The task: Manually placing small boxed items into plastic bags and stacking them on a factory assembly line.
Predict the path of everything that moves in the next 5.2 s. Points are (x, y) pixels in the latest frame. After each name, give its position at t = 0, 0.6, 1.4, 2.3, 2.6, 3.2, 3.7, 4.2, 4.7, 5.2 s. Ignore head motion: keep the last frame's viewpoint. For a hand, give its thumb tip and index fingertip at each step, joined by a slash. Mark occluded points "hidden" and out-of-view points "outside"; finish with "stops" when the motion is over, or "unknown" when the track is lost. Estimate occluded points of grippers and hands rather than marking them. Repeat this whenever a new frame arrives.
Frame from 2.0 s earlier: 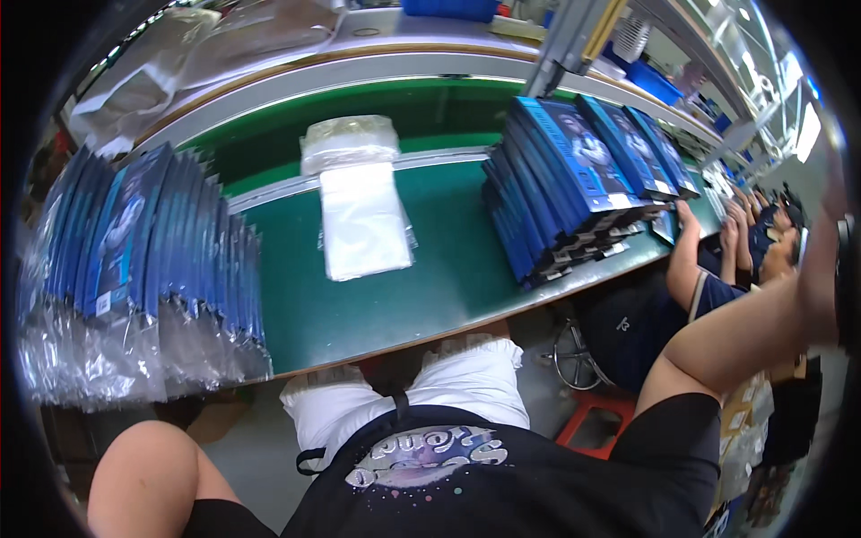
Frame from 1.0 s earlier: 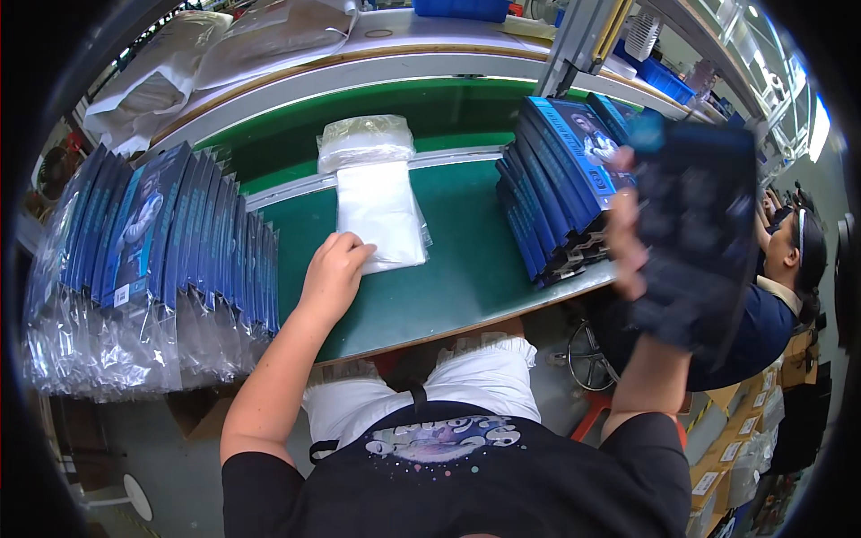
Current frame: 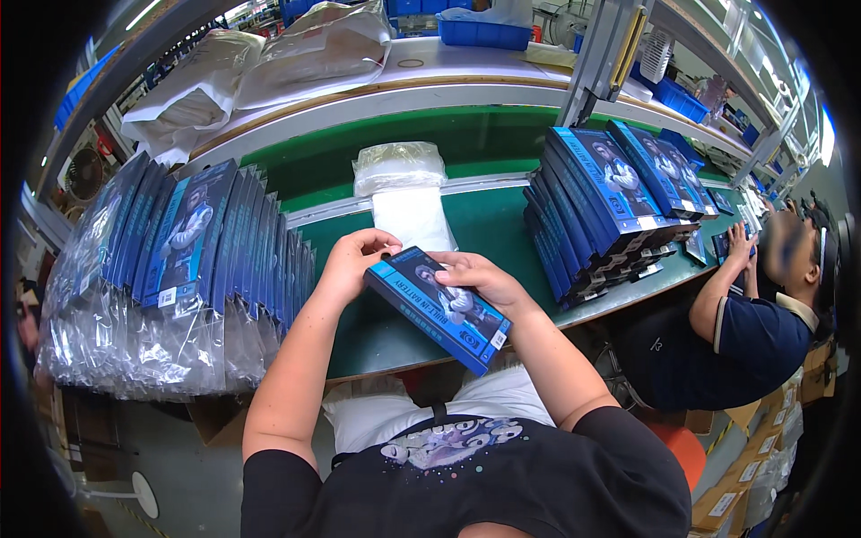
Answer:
blue battery box: (439, 305) (445, 312) (424, 334) (433, 310) (416, 340) (192, 221) (182, 215) stops
blue battery box: (609, 175) (609, 175) (609, 175) (609, 175) (609, 175) (609, 175) (597, 175) (578, 206) (435, 335) (444, 332)
clear plastic bag: (412, 226) (410, 231) (402, 277) (427, 328) (410, 350) (192, 246) (176, 235) stops
left hand: (396, 253)/(398, 247) (378, 264)/(382, 256) (391, 273)/(404, 268) (391, 343)/(404, 301) (373, 371)/(394, 317) (194, 243)/(188, 209) (398, 311)/(407, 295) (391, 278)/(401, 264) (398, 269)/(402, 258) (387, 264)/(393, 261)
right hand: (441, 278)/(416, 266) (440, 283)/(428, 265) (439, 336)/(443, 306) (442, 412)/(405, 390) (480, 296)/(472, 281) (499, 304)/(486, 287) (584, 164)/(623, 134) (622, 226)/(578, 151) (439, 308)/(416, 282) (440, 312)/(438, 277)

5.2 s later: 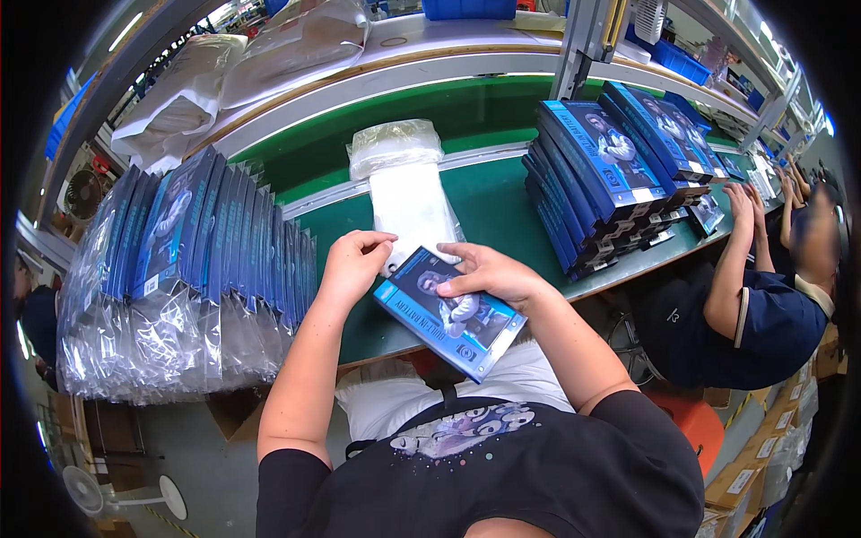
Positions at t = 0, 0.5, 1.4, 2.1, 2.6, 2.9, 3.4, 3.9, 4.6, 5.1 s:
blue battery box: (449, 311) (446, 294) (481, 225) (160, 217) (172, 189) stops
blue battery box: (605, 152) (605, 152) (605, 152) (605, 152) (605, 152) (605, 152) (605, 152) (605, 152) (594, 150) (532, 205)
clear plastic bag: (414, 215) (415, 219) (491, 241) (155, 242) (162, 214) stops
left hand: (388, 245)/(394, 242) (387, 257)/(399, 237) (416, 287)/(455, 297) (186, 248)/(162, 207) (215, 318)/(180, 275) (205, 282)/(167, 245) (240, 332)/(187, 312) (237, 356)/(172, 345) (396, 267)/(407, 259) (396, 249)/(398, 241)
right hand: (442, 290)/(441, 255) (444, 271)/(453, 234) (538, 233)/(527, 221) (318, 190)/(313, 167) (262, 165)/(243, 200) (266, 167)/(250, 199) (307, 216)/(296, 222) (271, 140)/(258, 160) (560, 149)/(607, 117) (553, 150)/(475, 189)

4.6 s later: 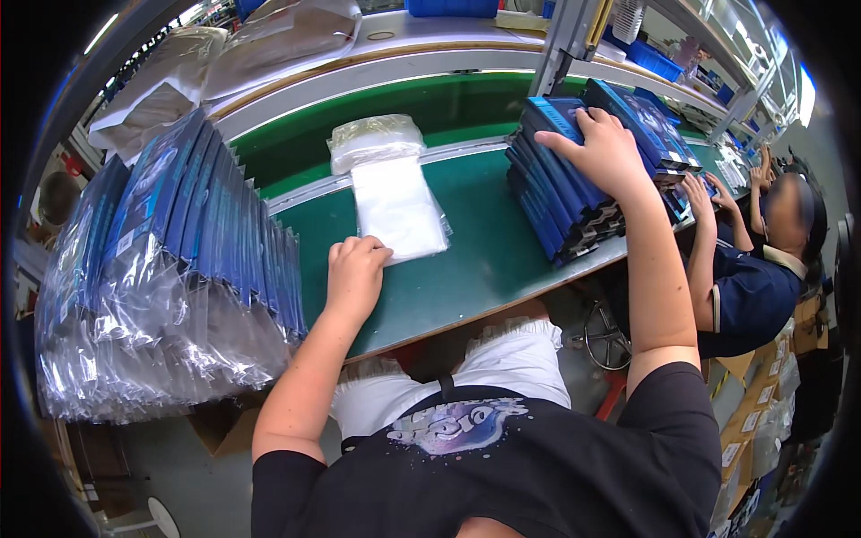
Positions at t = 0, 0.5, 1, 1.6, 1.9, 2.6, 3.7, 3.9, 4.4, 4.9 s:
blue battery box: (576, 141) (527, 191) (434, 284) (424, 290) (383, 289) (429, 239) hidden hidden hidden hidden
blue battery box: hidden (586, 151) (586, 151) (586, 151) (586, 151) (586, 151) (547, 113) (573, 197) (419, 288) (437, 283)
clear plastic bag: (400, 211) (399, 213) (393, 203) (399, 212) (339, 215) (418, 258) hidden hidden hidden hidden
clear plastic bag: hidden hidden hidden hidden (416, 193) (416, 193) (416, 193) (420, 210) (414, 195) (383, 199)
left hand: (380, 261)/(390, 253) (381, 243)/(383, 234) (364, 249)/(366, 241) (365, 276)/(367, 253) (353, 251)/(366, 244) (382, 286)/(390, 240) (366, 260)/(375, 249) (371, 255)/(377, 241) (374, 243)/(374, 236) (371, 247)/(379, 236)
right hand: (543, 140)/(585, 111) (543, 140)/(468, 177) (434, 260)/(408, 246) (422, 272)/(432, 260) (409, 315)/(409, 284) (400, 363)/(377, 346) (530, 145)/(560, 89) (583, 143)/(513, 161) (419, 258)/(400, 243) (438, 260)/(460, 208)

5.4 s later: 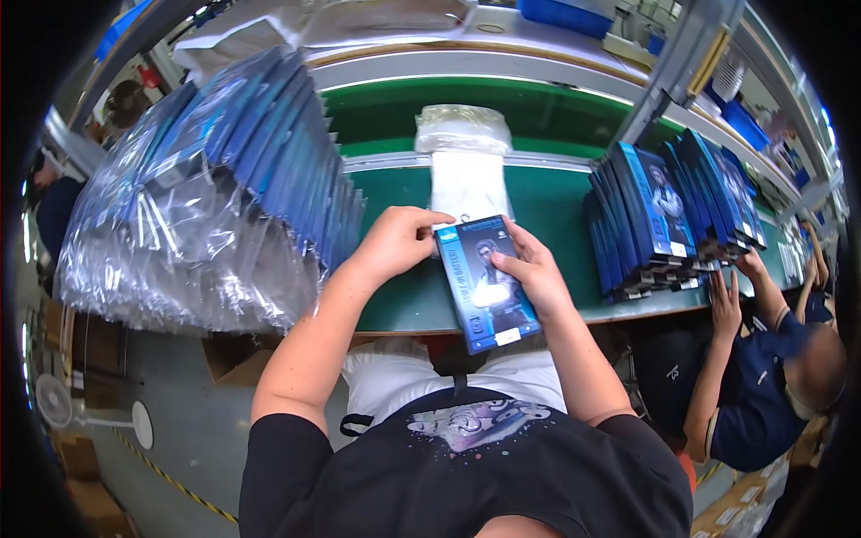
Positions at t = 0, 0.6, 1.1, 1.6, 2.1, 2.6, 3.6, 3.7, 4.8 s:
blue battery box: (486, 282) (481, 292) (463, 294) (508, 177) (499, 293) (496, 330) (104, 252) (98, 265) hidden
clear plastic bag: (468, 195) (472, 205) (465, 223) (509, 202) (480, 305) (471, 337) (120, 268) (113, 279) hidden
stack of bagged blue boxes: (249, 202) (249, 202) (249, 202) (249, 202) (249, 202) (249, 202) (249, 202) (249, 202) (323, 174)
left hand: (429, 241)/(451, 221) (436, 250)/(443, 227) (444, 240)/(449, 230) (488, 261)/(517, 264) (479, 282)/(501, 252) (431, 328)/(466, 291) (141, 278)/(103, 226) (141, 310)/(105, 270) (166, 281)/(161, 290)
right hand: (492, 258)/(501, 220) (490, 268)/(502, 240) (471, 280)/(487, 261) (547, 253)/(562, 216) (550, 259)/(551, 216) (611, 263)/(594, 287) (428, 210)/(415, 230) (415, 207)/(410, 227) (378, 212)/(371, 211)

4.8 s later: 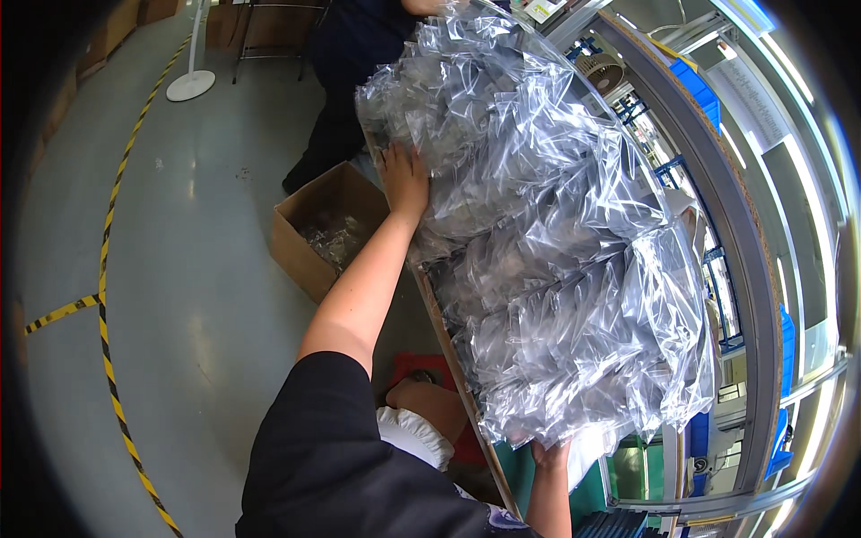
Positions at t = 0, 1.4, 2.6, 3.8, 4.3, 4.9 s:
blue battery box: hidden outside (547, 522) (540, 516) (537, 499) (642, 516)
clear plastic bag: (586, 456) (586, 456) (582, 462) (580, 460) (564, 474) (641, 514)
stack of bagged blue boxes: (592, 363) (604, 324) stops
left hand: (419, 156)/(400, 143) (547, 458)/(555, 463) (551, 457)/(551, 456) (539, 455)/(535, 451) (550, 454)/(546, 453) (566, 530)/outside
right hand: (568, 410)/(555, 393) (620, 531)/(640, 535) (552, 518)/(551, 490) (537, 505)/(555, 493) (527, 510)/(538, 490) outside

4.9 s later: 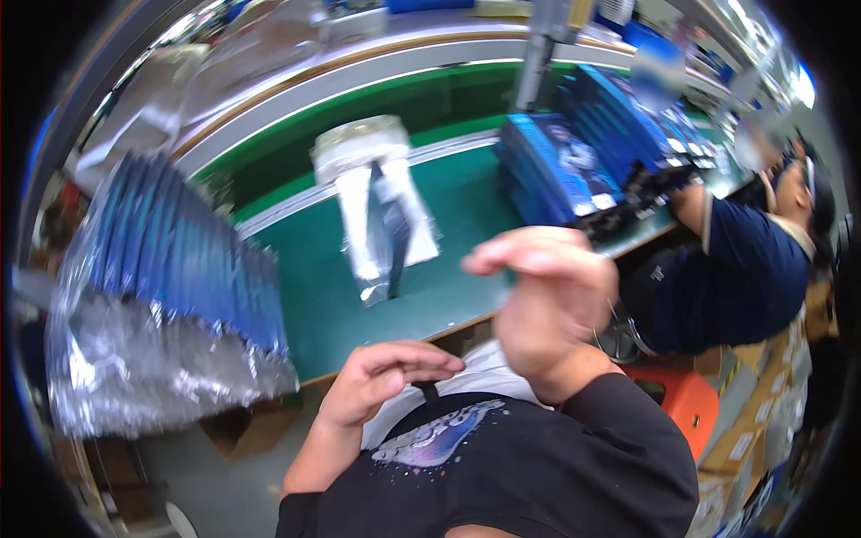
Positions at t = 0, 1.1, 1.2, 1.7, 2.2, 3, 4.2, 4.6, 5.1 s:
blue battery box: (390, 231) (410, 169) (429, 121) (383, 289) (307, 272) stops
blue battery box: (565, 164) (565, 164) (565, 164) (565, 164) (565, 164) (557, 162) (438, 298) (433, 294) (405, 301)
clear plastic bag: (379, 239) (418, 162) (421, 134) (378, 308) (307, 283) (307, 293) stops
clear plastic bag: (410, 222) (410, 222) (410, 222) (410, 222) (410, 222) (410, 222) (390, 210) (391, 211) (376, 226)
left hand: (394, 363)/(439, 351) (367, 325)/(387, 323) (368, 325)/(387, 323) (347, 320)/(358, 285) (315, 340)/(294, 279) (373, 263)/(381, 254) (365, 251)/(369, 245) (362, 260)/(370, 249) (372, 254)/(382, 247)
right hand: (511, 271)/(525, 249) (450, 123)/(451, 134) (443, 93)/(447, 103) (384, 427)/(359, 425) (428, 235)/(418, 208) (524, 175)/(541, 124) (436, 268)/(414, 253) (431, 269)/(430, 237) (421, 287)/(444, 291)

